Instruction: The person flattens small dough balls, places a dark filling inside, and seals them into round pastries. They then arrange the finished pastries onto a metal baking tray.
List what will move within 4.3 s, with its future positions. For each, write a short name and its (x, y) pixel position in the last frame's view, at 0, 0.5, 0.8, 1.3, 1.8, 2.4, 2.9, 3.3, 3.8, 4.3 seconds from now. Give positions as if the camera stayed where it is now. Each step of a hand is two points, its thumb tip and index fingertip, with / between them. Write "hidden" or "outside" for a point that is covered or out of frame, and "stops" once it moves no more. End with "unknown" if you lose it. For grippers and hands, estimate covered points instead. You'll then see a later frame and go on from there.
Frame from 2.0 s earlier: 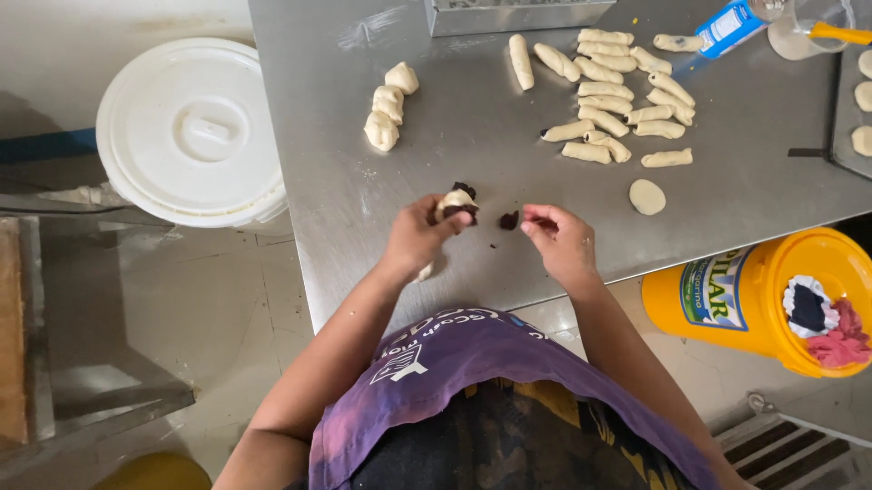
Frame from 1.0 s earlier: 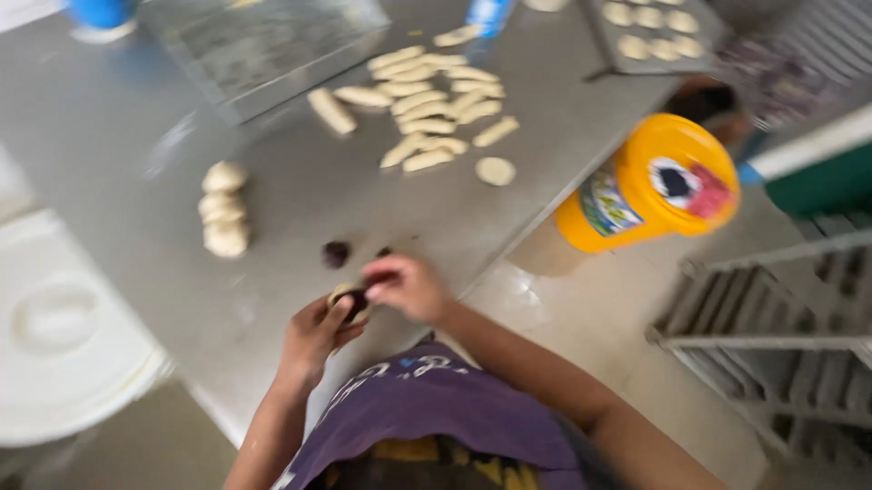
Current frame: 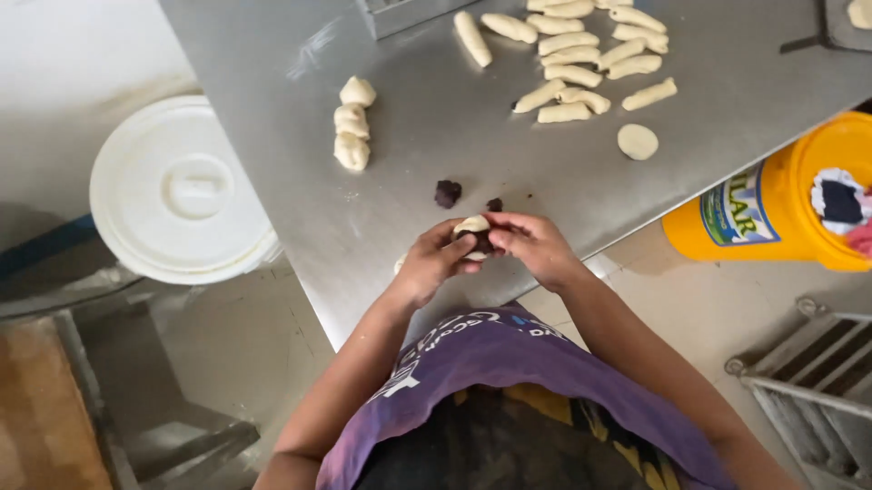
round filled dough pastry: (473, 237) (484, 248) (480, 251) (478, 262) (479, 253) (483, 243) stops
left hand: (474, 238)/(473, 224) (497, 266)/(478, 231) (476, 259)/(475, 249) (479, 285)/(469, 245) (466, 270)/(461, 252) (470, 260)/(466, 244) (479, 251)/(469, 244) (554, 227)/(529, 173) (546, 229)/(521, 173) (401, 188)/(384, 160)
right hand: (487, 232)/(487, 213) (498, 255)/(500, 236) (480, 258)/(484, 242) (486, 290)/(486, 241) (497, 269)/(505, 244) (497, 272)/(507, 235) (498, 279)/(485, 251) (655, 289)/(672, 271) (656, 245)/(684, 216) (508, 210)/(504, 191)

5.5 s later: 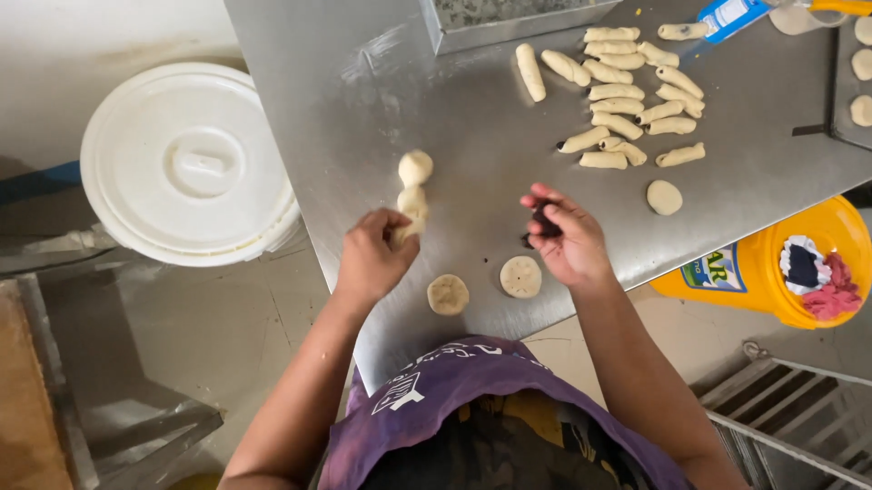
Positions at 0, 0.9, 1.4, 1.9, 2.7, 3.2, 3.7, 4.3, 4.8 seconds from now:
dough piece for pastry: (403, 231) (437, 241) (457, 247) (485, 268) (478, 226) (449, 236) (463, 250) (470, 248) (458, 245)
small dough ball: (411, 203) (383, 117) stops
small dough ball: (416, 167) (409, 100) stops
large lump of dark filling: (546, 218) (575, 281) (536, 270) (493, 258) (480, 229) (451, 238) (467, 251) (469, 248) hidden
left hand: (412, 239)/(404, 225) (424, 241)/(413, 244) (454, 245)/(453, 231) (479, 263)/(495, 247) (481, 235)/(470, 213) (451, 237)/(443, 221) (465, 247)/(457, 230) (466, 255)/(459, 238) (444, 275)/(446, 247)
right hand: (548, 206)/(538, 188) (580, 241)/(575, 267) (581, 238)/(554, 280) (496, 271)/(501, 247) (524, 239)/(528, 219) (532, 241)/(533, 229) (476, 272)/(481, 230) (473, 258)/(478, 228) (449, 252)/(454, 237)

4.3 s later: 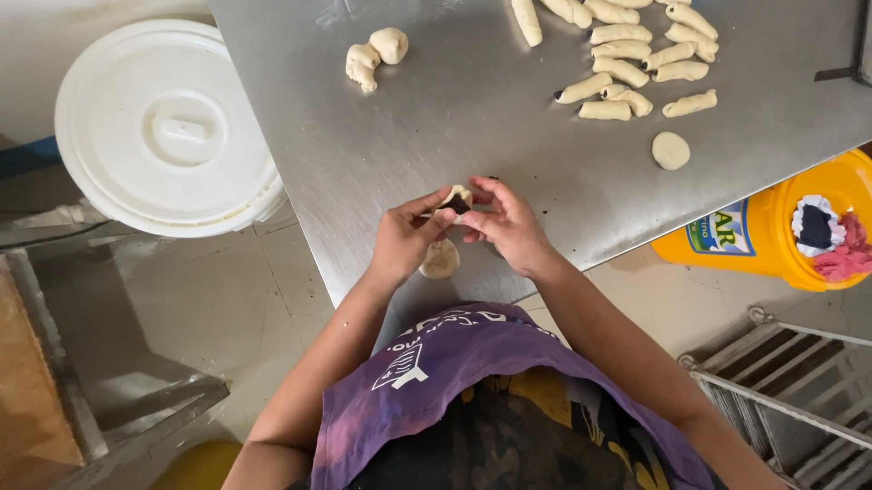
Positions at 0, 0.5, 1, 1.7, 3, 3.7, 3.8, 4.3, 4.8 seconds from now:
round filled dough pastry: (515, 237) (515, 237) (515, 237) (515, 237) (515, 237) (515, 237) (515, 237) (543, 243) (642, 349)
round filled dough pastry: (439, 259) (439, 259) (439, 259) (439, 259) (439, 259) (439, 259) (439, 259) (446, 255) (403, 227)
dough piece for pastry: (456, 203) (446, 204) (438, 209) (439, 198) (474, 200) stops
left hand: (453, 212)/(446, 195) (434, 236)/(435, 207) (445, 220)/(439, 205) (433, 208)/(432, 209) (472, 170)/(432, 121) (441, 216)/(421, 181) (419, 219)/(408, 198) (446, 264)/(433, 253) (428, 210)/(405, 204)
right hand: (461, 215)/(467, 184) (438, 212)/(444, 196) (457, 217)/(455, 198) (442, 246)/(445, 221) (504, 183)/(518, 154) (503, 186)/(525, 152) (507, 201)/(525, 170) (540, 249)/(549, 220) (648, 343)/(639, 342)

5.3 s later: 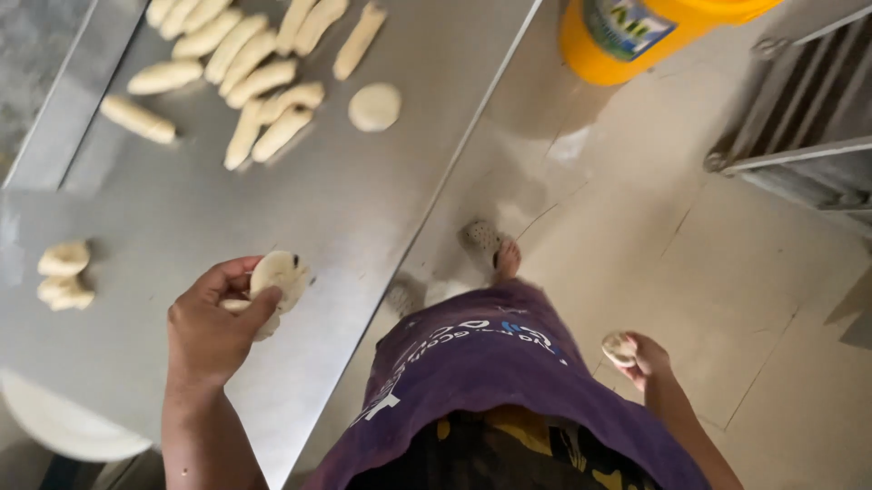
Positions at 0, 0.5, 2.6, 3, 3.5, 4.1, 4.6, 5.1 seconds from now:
round filled dough pastry: (619, 348) (739, 302) (760, 167) (713, 51) outside outside outside outside
round filled dough pastry: (259, 317) (411, 178) hidden (432, 111) hidden hidden outside outside
dough piece for pastry: (278, 279) (444, 115) (424, 155) (459, 11) outside outside outside outside
left hand: (274, 292)/(257, 263) (413, 149)/(393, 150) (393, 139)/(374, 163) (434, 48)/(420, 47) outside outside outside outside
right hand: (631, 328)/(632, 332) (751, 292)/(751, 294) (758, 150)/(759, 148) (714, 44)/(704, 38) outside outside outside outside

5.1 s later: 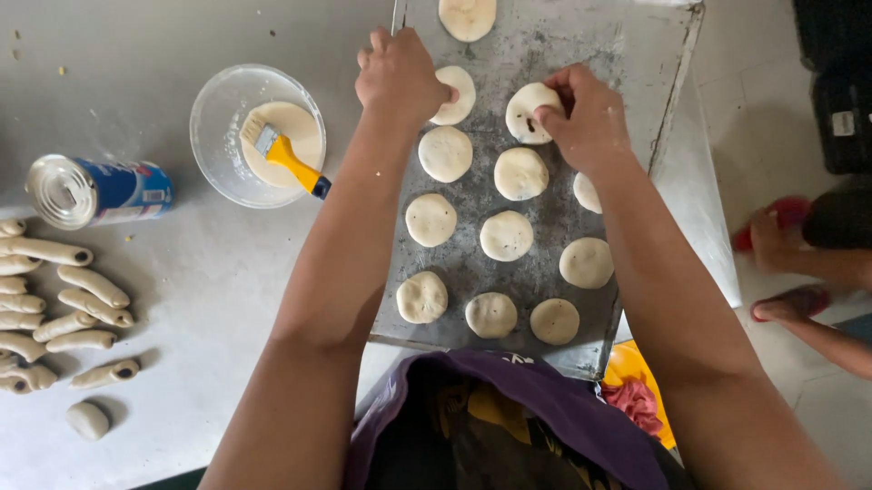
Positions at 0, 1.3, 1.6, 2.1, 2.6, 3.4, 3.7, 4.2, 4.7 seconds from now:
left hand: (455, 97)/(407, 49) (485, 100)/(459, 26) (497, 144)/(465, 82) (492, 213)/(465, 140) (558, 254)/(543, 177) (469, 278)/(443, 209) (475, 281)/(448, 209) (511, 391)/(517, 303) (454, 365)/(431, 289)
right hand: (542, 111)/(549, 88) (511, 136)/(529, 89) (491, 153)/(508, 99) (540, 229)/(574, 165) (537, 305)/(575, 245) (531, 364)/(550, 300) (507, 366)/(544, 307) (503, 363)/(547, 300) (453, 358)/(469, 297)

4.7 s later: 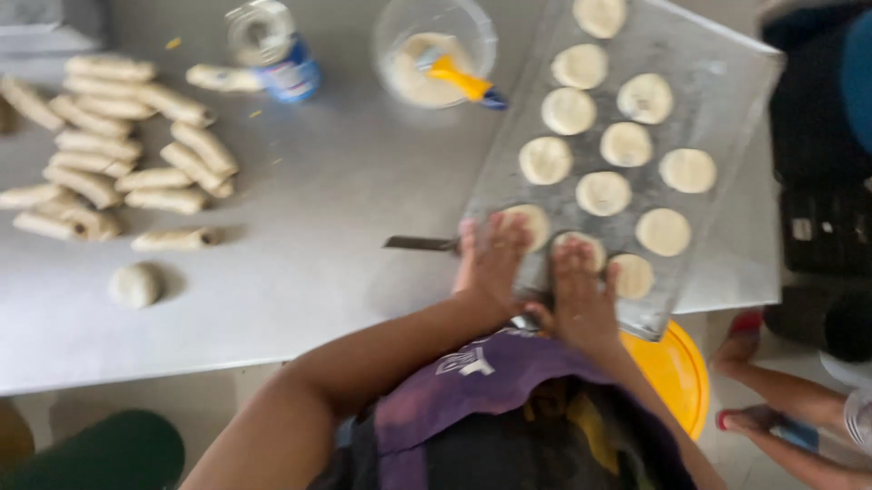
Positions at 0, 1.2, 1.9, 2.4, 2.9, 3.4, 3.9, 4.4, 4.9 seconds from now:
small dough ball: hidden outside outside (128, 268) outside outside (0, 337) (77, 324) outside
small dough ball: hidden outside outside (185, 256) (236, 275) (276, 290) (275, 294) stops
left hand: (537, 308)/(528, 235) outside outside (211, 280)/(206, 232) (79, 356)/(87, 325) outside (74, 282)/(37, 242) (124, 325)/(101, 294) (33, 328)/(19, 324)
right hand: (526, 310)/(560, 250) (422, 293)/(439, 280) (394, 311)/(403, 295) (220, 267)/(239, 225) (224, 324)/(229, 275) (304, 295)/(311, 264) (235, 272)/(248, 220) (339, 216)/(342, 190) (217, 105)/(207, 62)

